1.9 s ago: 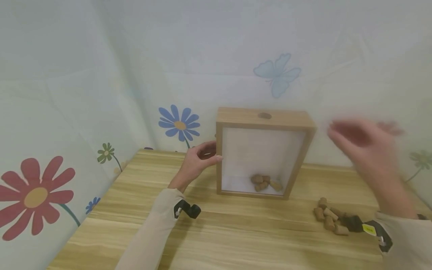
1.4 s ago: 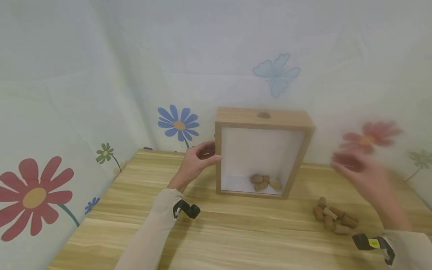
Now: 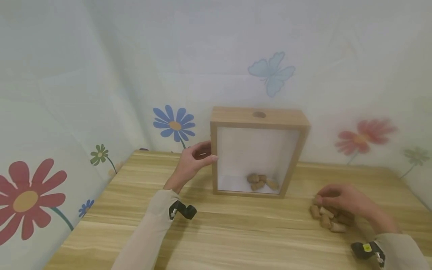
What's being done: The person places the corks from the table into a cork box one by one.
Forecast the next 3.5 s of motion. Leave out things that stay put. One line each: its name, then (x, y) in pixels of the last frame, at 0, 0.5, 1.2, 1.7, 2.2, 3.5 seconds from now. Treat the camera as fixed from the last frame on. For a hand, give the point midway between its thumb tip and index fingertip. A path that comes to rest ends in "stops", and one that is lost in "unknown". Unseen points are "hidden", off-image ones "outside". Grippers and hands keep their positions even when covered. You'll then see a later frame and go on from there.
tan cork: (318, 200) (317, 199) (319, 183) (322, 161) (326, 124) (257, 113)
right hand: (310, 196) (309, 194) (312, 178) (320, 156) (321, 120) (254, 109)

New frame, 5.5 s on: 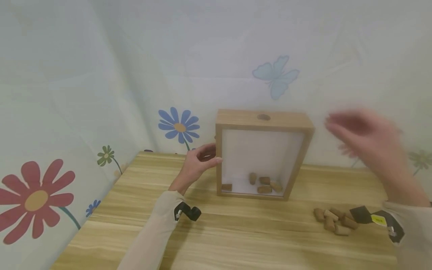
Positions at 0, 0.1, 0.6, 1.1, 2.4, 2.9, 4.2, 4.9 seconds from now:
dark brown cork: (337, 213) (337, 213) (337, 213) (337, 213) (334, 208) (335, 194) (334, 120) (285, 109)
right hand: (321, 123) (325, 129) (329, 162) (327, 185) (325, 205) (326, 189) (326, 120) (279, 107)

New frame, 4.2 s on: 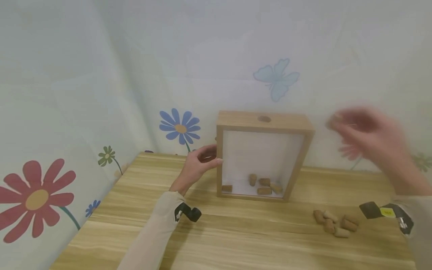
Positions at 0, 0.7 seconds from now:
dark brown cork: (333, 121) (285, 111)
right hand: (326, 122) (280, 109)

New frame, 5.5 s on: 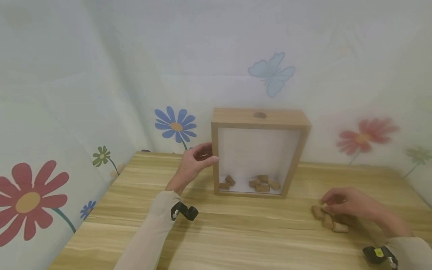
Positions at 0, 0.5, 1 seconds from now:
pale beige cork: (327, 209) (326, 203) (327, 191)
right hand: (316, 203) (317, 196) (318, 185)

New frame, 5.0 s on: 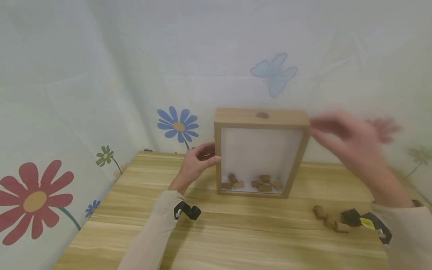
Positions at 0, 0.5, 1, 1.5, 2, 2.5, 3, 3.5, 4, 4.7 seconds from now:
brown cork: hidden (352, 215) (352, 215) (352, 215) (355, 215) (354, 215) (353, 198) (342, 183) (344, 145) (307, 107)
right hand: (304, 129) (321, 160) (335, 180) (343, 200) (347, 208) (343, 210) (343, 194) (333, 178) (336, 141) (302, 106)

